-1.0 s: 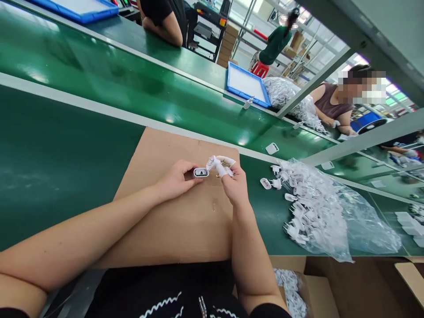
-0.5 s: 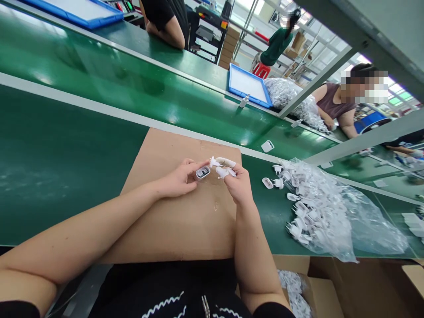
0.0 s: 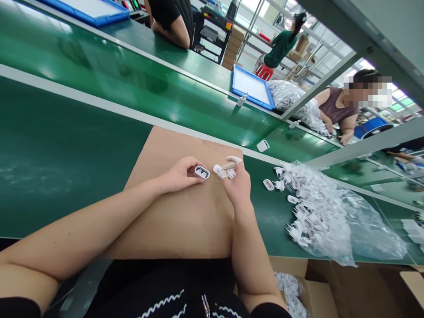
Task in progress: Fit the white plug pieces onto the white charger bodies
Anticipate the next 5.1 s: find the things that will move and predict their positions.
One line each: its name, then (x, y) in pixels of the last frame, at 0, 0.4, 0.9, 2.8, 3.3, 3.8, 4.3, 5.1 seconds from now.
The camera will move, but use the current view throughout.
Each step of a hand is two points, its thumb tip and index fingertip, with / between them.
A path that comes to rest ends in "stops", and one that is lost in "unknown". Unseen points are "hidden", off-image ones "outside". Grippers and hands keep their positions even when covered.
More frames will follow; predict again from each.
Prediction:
white charger body: (202, 172) (203, 172) (201, 171) hidden hidden (156, 98) stops
white charger body: (263, 146) (263, 146) (263, 146) (263, 146) (229, 151) (209, 154) (204, 176) (204, 176)
handful of white plug pieces: (224, 171) (214, 172) (207, 171) hidden (227, 167) (226, 173) (231, 166) (219, 173)
right hand: (219, 169)/(224, 161) (216, 174)/(207, 164) (213, 179)/(201, 170) unknown

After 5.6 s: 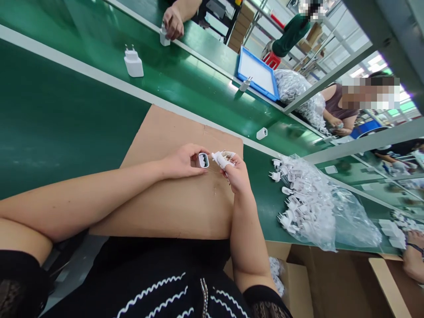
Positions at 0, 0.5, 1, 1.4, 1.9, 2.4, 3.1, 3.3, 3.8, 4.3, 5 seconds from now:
white charger body: (203, 160) (203, 161) (202, 159) (203, 161) (199, 159) (211, 166) (233, 202) (227, 141) (207, 87) (190, 84) (190, 84)
white charger body: (262, 133) (262, 133) (262, 133) (262, 133) (262, 133) (262, 133) (262, 133) (262, 133) (262, 133) (194, 101) (195, 158)
handful of white plug pieces: (221, 161) (219, 159) (220, 158) (219, 161) (211, 162) (211, 162) (214, 163) (227, 160) (224, 170) (227, 168) (220, 160)
left hand: (207, 171)/(209, 155) (206, 169)/(213, 160) (204, 177)/(210, 148) (208, 174)/(206, 161) (208, 171)/(199, 165) (207, 168)/(204, 160) (208, 170)/(206, 165) (203, 131)/(200, 125) (196, 95)/(189, 81) (208, 108)/(208, 95) (211, 179)/(212, 161)
right hand: (217, 158)/(219, 156) (215, 158)/(214, 153) (214, 156)/(216, 153) (212, 159)/(213, 154) (212, 166)/(205, 156) (212, 167)/(204, 156) (212, 166)/(209, 151) (223, 156)/(224, 149) (221, 156)/(222, 155) (224, 165)/(221, 153) (216, 160)/(215, 154)

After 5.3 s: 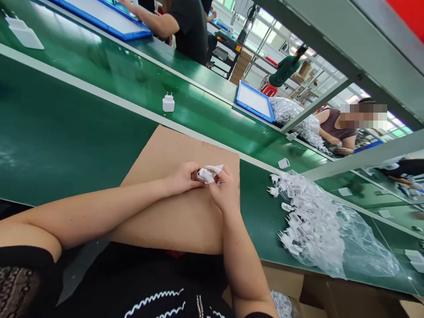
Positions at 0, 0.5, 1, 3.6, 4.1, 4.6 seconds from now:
white charger body: (200, 175) (196, 174) (206, 179) (65, 49) stops
brown cardboard sheet: (184, 194) (184, 194) (184, 194) (240, 207) (229, 214) (174, 200)
left hand: (207, 184)/(202, 178) (206, 183)/(206, 174) (203, 180)/(206, 174) (264, 313)/(256, 245) (246, 285)/(247, 223) unknown
right hand: (209, 177)/(204, 168) (209, 180)/(203, 174) (207, 179)/(204, 177) unknown

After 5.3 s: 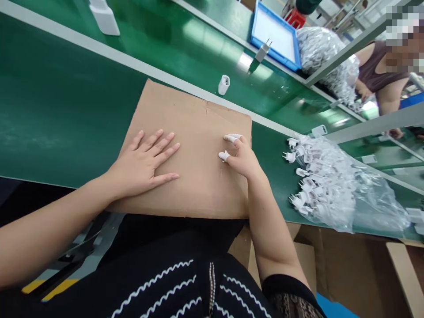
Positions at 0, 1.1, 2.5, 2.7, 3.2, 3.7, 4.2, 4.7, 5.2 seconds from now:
white charger body: (224, 85) (224, 85) (193, 63) (216, 127) (223, 145) (220, 146) (215, 143) (218, 145) (222, 145)
handful of white plug pieces: hidden hidden (243, 150) (248, 146) (247, 147) (241, 148) (225, 145) stops
left hand: (178, 174)/(182, 143) (162, 159)/(174, 155) (196, 78)/(197, 72) (217, 132)/(224, 123) (223, 157)/(227, 140) (224, 162)/(224, 138) (224, 154)/(222, 148) (222, 154)/(223, 148) (221, 152)/(221, 147)
right hand: (222, 153)/(223, 138) (231, 150)/(231, 144) (239, 148)/(241, 140) (249, 145)/(246, 138) (244, 147)/(245, 139) (238, 147)/(245, 137) (232, 151)/(220, 138) (230, 152)/(218, 142) (228, 152)/(222, 136)

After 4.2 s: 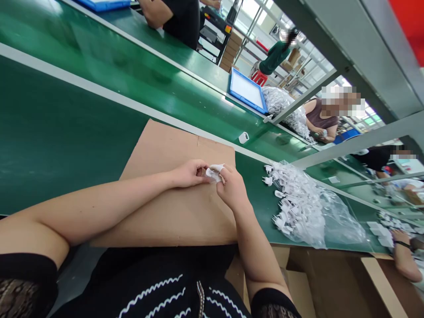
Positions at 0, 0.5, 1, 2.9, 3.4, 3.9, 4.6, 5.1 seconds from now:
white charger body: (206, 172) (209, 174) (220, 176) (248, 172) (201, 107) (114, 83) stops
white charger body: (243, 137) (243, 137) (243, 137) (243, 137) (243, 137) (229, 149) (208, 167) (207, 167)
handful of white plug pieces: hidden hidden hidden (264, 179) (268, 179) (278, 185) (240, 164) (235, 169)
left hand: (214, 181)/(211, 175) (212, 181)/(212, 176) (211, 179)/(210, 175) (208, 160)/(203, 151) (184, 109)/(176, 100) unknown
right hand: (220, 179)/(210, 168) (218, 180)/(208, 171) (216, 179)/(211, 166) (259, 177)/(262, 174) (265, 180)/(264, 178) (285, 176)/(284, 177) (239, 163)/(239, 157) (230, 173)/(234, 158)

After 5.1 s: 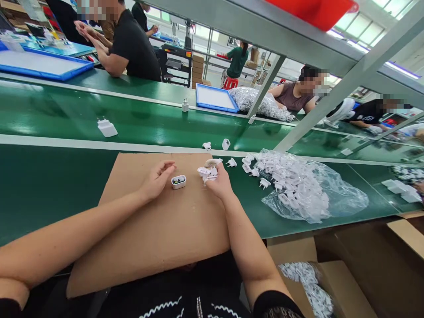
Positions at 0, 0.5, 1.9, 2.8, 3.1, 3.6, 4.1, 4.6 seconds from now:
white charger body: (226, 144) (226, 144) (192, 182) (180, 196) (178, 196) (177, 196) (179, 199) (159, 134)
handful of white plug pieces: (208, 173) (203, 180) (209, 176) (193, 193) (192, 194) (193, 195) (199, 193) (211, 177)
white plug piece: (207, 146) (205, 145) (217, 158) stops
left hand: (174, 166)/(176, 162) (204, 147)/(207, 143) (190, 186)/(191, 179) (187, 203)/(188, 195) (188, 201)/(187, 196) (187, 202)/(187, 195) (186, 203)/(187, 198) (165, 137)/(160, 141)
right hand: (205, 179)/(204, 164) (204, 186)/(199, 169) (208, 172)/(209, 174) (189, 193)/(186, 189) (190, 196)/(183, 192) (193, 197)/(185, 195) (188, 191)/(188, 182) (210, 175)/(207, 166)

